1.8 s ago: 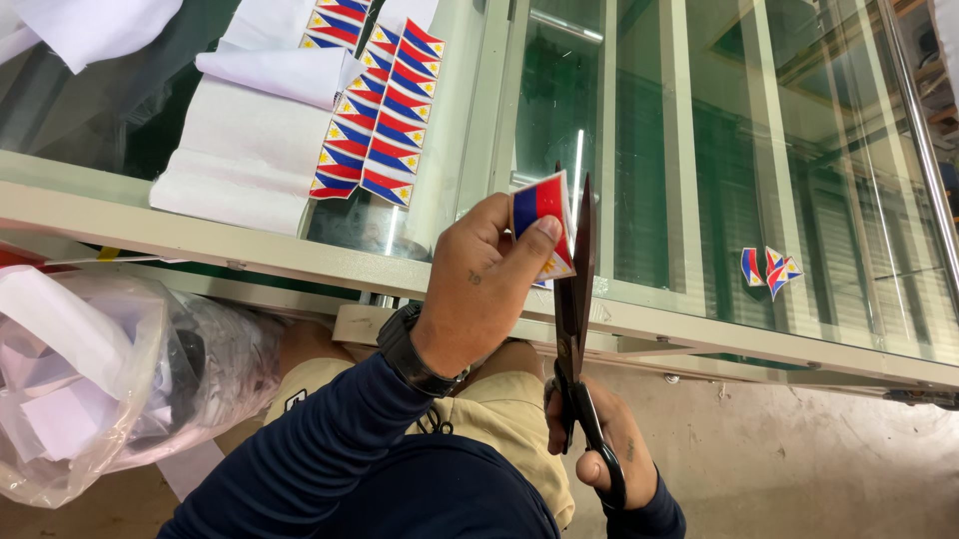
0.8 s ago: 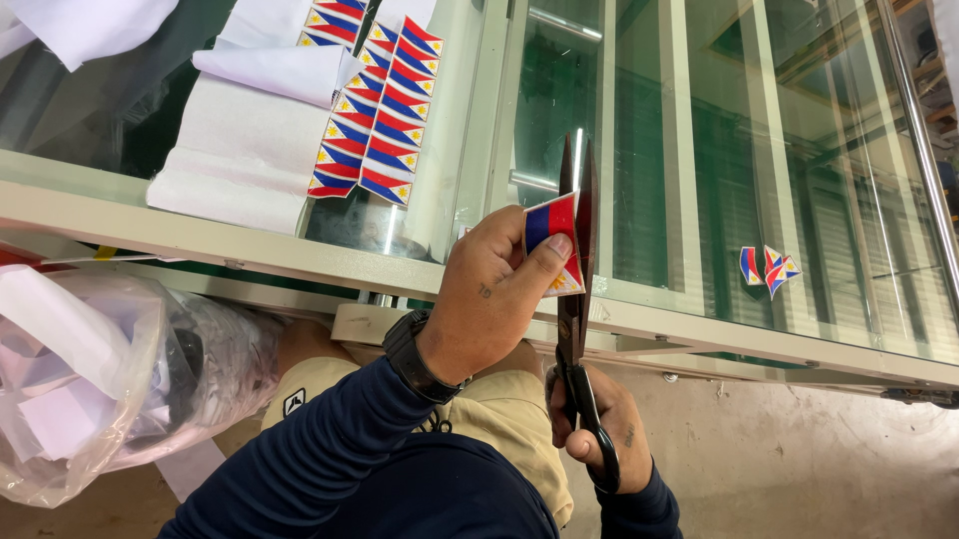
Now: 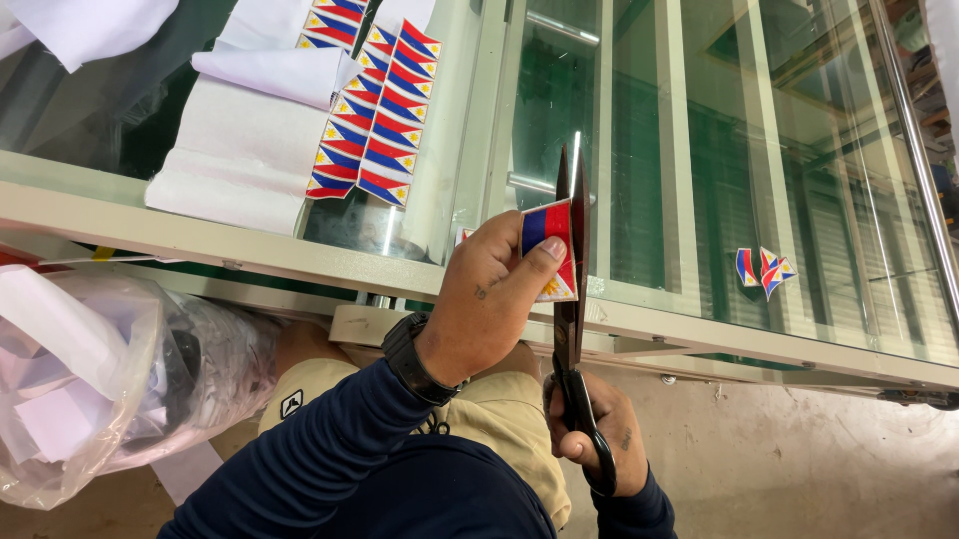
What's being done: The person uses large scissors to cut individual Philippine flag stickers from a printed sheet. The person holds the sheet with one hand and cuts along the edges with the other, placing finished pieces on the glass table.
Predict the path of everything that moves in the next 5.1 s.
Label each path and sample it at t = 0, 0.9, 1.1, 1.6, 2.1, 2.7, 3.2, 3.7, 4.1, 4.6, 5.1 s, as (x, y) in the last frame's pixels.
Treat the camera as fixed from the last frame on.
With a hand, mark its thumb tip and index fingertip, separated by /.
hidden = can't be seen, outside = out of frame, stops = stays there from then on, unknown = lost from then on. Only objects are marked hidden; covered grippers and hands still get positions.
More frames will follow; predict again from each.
large black scissors: (569, 329) (517, 358) (526, 368) (538, 371) (552, 360) (607, 264) (714, 291) (710, 259) (621, 286) (609, 266) (612, 321)
single Philippine flag sticker: (550, 250) (482, 325) (490, 338) (504, 339) (497, 329) (499, 319) (640, 319) (741, 245) stops
short strip of Philippine flag stickers: hidden (496, 256) (496, 256) (496, 256) (496, 256) (496, 256) (496, 256) (505, 257) (490, 194) (521, 267) (537, 217)
left hand: (556, 244)/(564, 241) (480, 319)/(502, 293) (482, 332)/(510, 299) (497, 334)/(524, 304) (494, 322)/(521, 293) (511, 325)/(514, 318) (518, 312)/(518, 312) (484, 244)/(476, 209) (470, 229)/(456, 221) (516, 307)/(520, 299) (510, 279)/(517, 296)
right hand: (571, 450)/(559, 415) (555, 501)/(499, 422) (561, 513)/(500, 421) (569, 519)/(513, 418) (564, 503)/(532, 435) (525, 339)/(548, 318) (662, 331)/(686, 325) (655, 298)/(670, 300) (564, 339)/(575, 331) (534, 330)/(552, 315) (539, 397)/(552, 376)

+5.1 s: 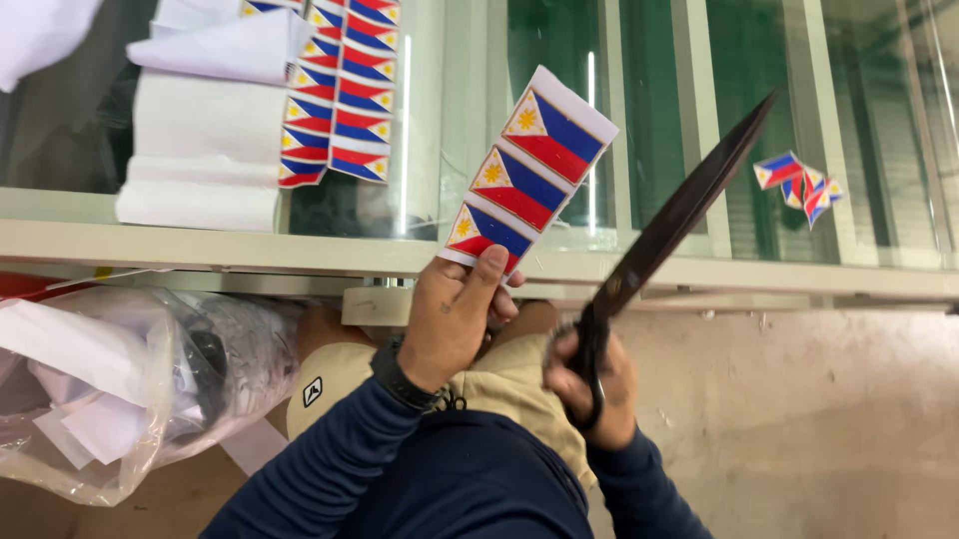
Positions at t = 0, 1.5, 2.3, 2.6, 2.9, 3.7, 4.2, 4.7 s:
large black scissors: (623, 281) (585, 341) (593, 337) (577, 338) (583, 341) (587, 346) (588, 341) (575, 318)
short strip of Philippine flag stickers: (527, 177) (620, 222) (621, 216) (577, 213) (609, 241) (625, 261) (627, 259) (615, 236)
left hand: (501, 252)/(515, 267) (541, 286)/(540, 255) (541, 286)/(545, 260) (531, 258)/(546, 227) (551, 263)/(555, 276) (554, 282)/(572, 277) (555, 274)/(580, 271) (546, 252)/(573, 227)
right hand: (549, 371)/(563, 346) (610, 487)/(561, 405) (601, 485)/(591, 436) (592, 479)/(579, 430) (607, 493)/(569, 420) (601, 496)/(571, 424) (594, 479)/(574, 425) (580, 444)/(568, 405)

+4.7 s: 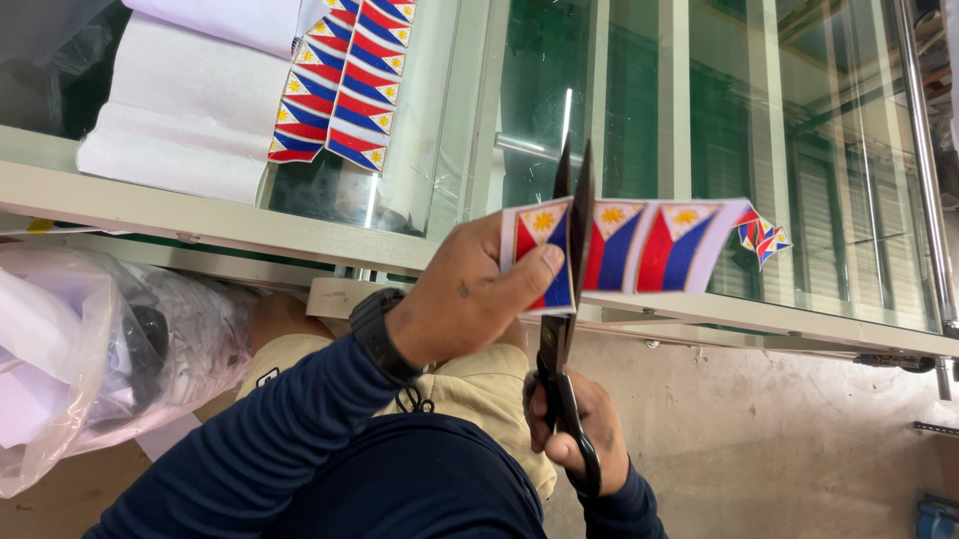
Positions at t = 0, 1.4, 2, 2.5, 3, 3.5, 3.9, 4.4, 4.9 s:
large black scissors: (559, 326) (662, 196) (643, 225) (570, 286) (545, 320) (556, 320) stops
short strip of Philippine flag stickers: (617, 249) (551, 206) (551, 206) (551, 206) (551, 206) hidden hidden hidden hidden
single Philippine flag sticker: hidden (515, 283) (493, 270) (471, 237) (489, 223) (506, 227) (510, 226) (513, 225) (517, 222)
left hand: (552, 256)/(576, 236) (500, 276)/(509, 273) (508, 272)/(510, 256) (509, 235)/(520, 222) (536, 216)/(544, 205) (555, 221)/(551, 214) (555, 221)/(552, 213) (559, 215)/(557, 211) (564, 216)/(560, 205)
right hand: (558, 448)/(542, 412) (550, 281)/(575, 256) (544, 319)/(567, 288) (573, 419)/(530, 350) (552, 460)/(520, 398) (555, 461)/(527, 399) (558, 460)/(529, 402) (550, 453)/(538, 413) (549, 453)/(541, 416)

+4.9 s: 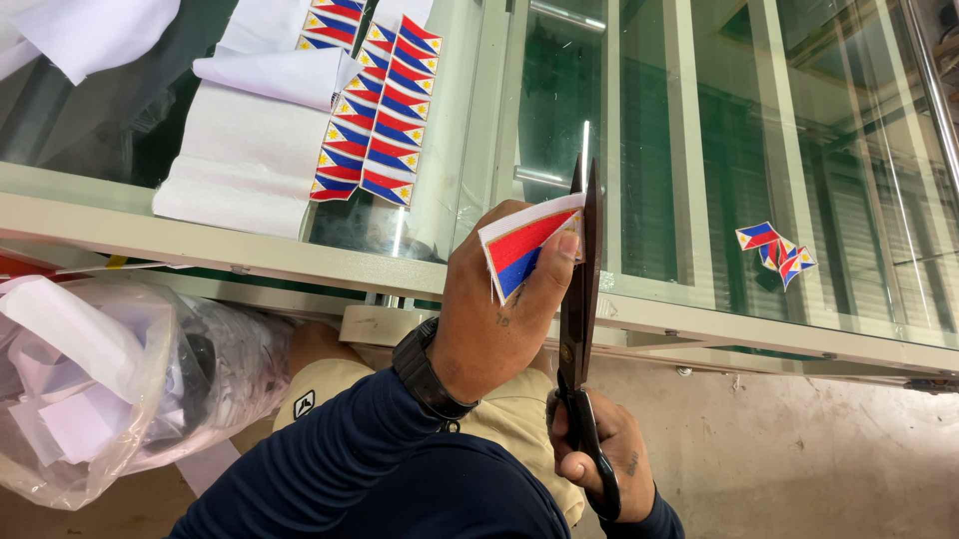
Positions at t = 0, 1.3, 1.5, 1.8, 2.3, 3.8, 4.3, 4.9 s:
single Philippine flag sticker: (530, 244) (533, 219) (537, 219) (536, 218) (535, 217) (534, 226) (545, 246) (548, 246)
left hand: (572, 237)/(569, 228) (546, 243)/(532, 249) (550, 249)/(530, 249) (550, 249)/(538, 248) (551, 249)/(538, 249) (540, 223)/(545, 233) (555, 241)/(541, 255) (556, 239)/(544, 257)
right hand: (571, 467)/(564, 434) (593, 475)/(557, 409) (594, 476)/(560, 410) (589, 467)/(559, 408) (588, 465)/(558, 408) (581, 463)/(571, 426) (586, 466)/(555, 406) (577, 454)/(562, 416)

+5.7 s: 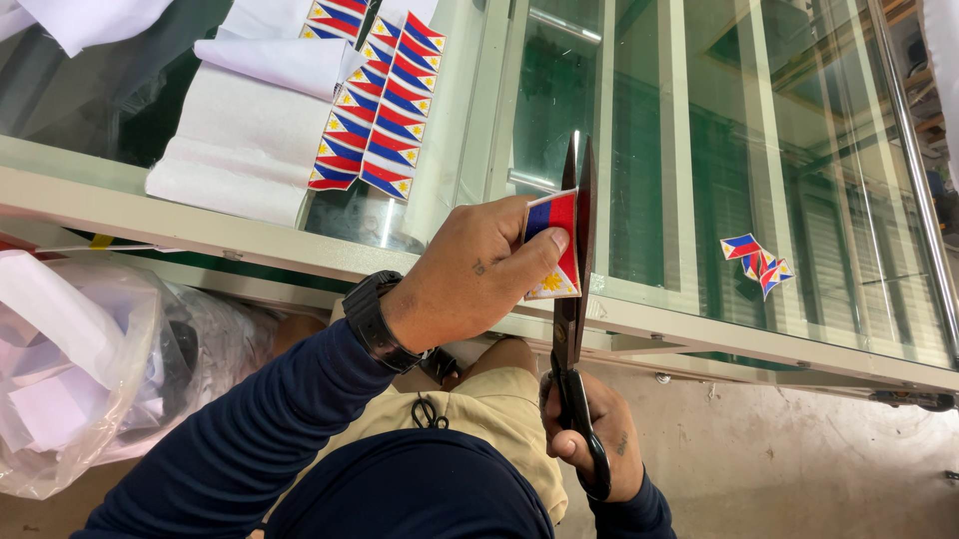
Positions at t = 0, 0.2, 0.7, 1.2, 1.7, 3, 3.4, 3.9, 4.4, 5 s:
large black scissors: (568, 326) (568, 327) (597, 303) (629, 216) (591, 292) (557, 326) (559, 327) (562, 328) (563, 330) (607, 285)
single Philippine flag sticker: (551, 244) (549, 246) (523, 268) (509, 323) (505, 240) (535, 222) (538, 223) (543, 224) (543, 225) (512, 233)
left hand: (561, 237)/(540, 262) (558, 239)/(544, 260) (532, 269)/(521, 276) (519, 322)/(525, 308) (529, 242)/(527, 235) (563, 224)/(553, 217) (568, 223)/(557, 216) (574, 226)/(562, 219) (574, 226)/(564, 222) (533, 247)/(540, 259)
right hand: (562, 444)/(560, 419) (565, 445)/(560, 419) (579, 427)/(567, 386) (545, 318)/(568, 294) (614, 425)/(554, 367) (557, 457)/(528, 406) (559, 453)/(531, 406) (554, 453)/(540, 417) (552, 453)/(544, 424) (552, 370)/(561, 354)

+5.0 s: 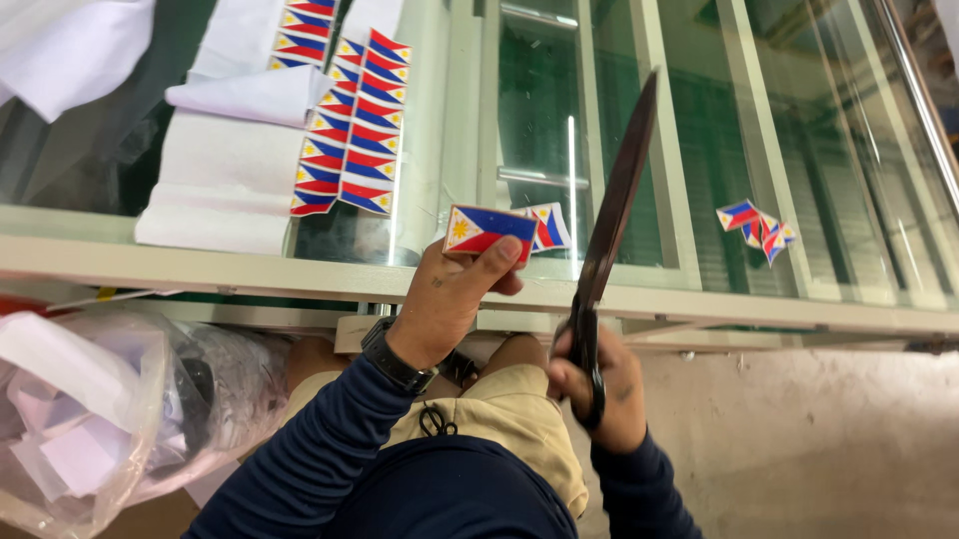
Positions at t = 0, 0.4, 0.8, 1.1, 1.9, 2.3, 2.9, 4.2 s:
large black scissors: (595, 273) (602, 244) (866, 190) (792, 253) (612, 229) (632, 212) (626, 218) (548, 337)
short strip of Philippine flag stickers: (545, 228) (545, 228) (545, 228) (540, 226) (519, 261) (528, 254) (519, 261) (542, 237)
single Philippine flag sticker: (490, 234) (499, 317) (747, 224) (720, 220) stops
left hand: (507, 246)/(520, 256) (513, 327)/(515, 336) (469, 296)/(462, 292) (535, 219)/(515, 192) (510, 286)/(508, 271) (526, 318)/(529, 289) (508, 281)/(518, 275) (518, 264)/(529, 253)
right hand: (548, 365)/(558, 347) (543, 321)/(560, 302) (776, 226)/(795, 229) (719, 269)/(732, 284) (540, 298)/(558, 281) (549, 292)/(569, 277) (549, 293)/(559, 284) (582, 482)/(529, 410)

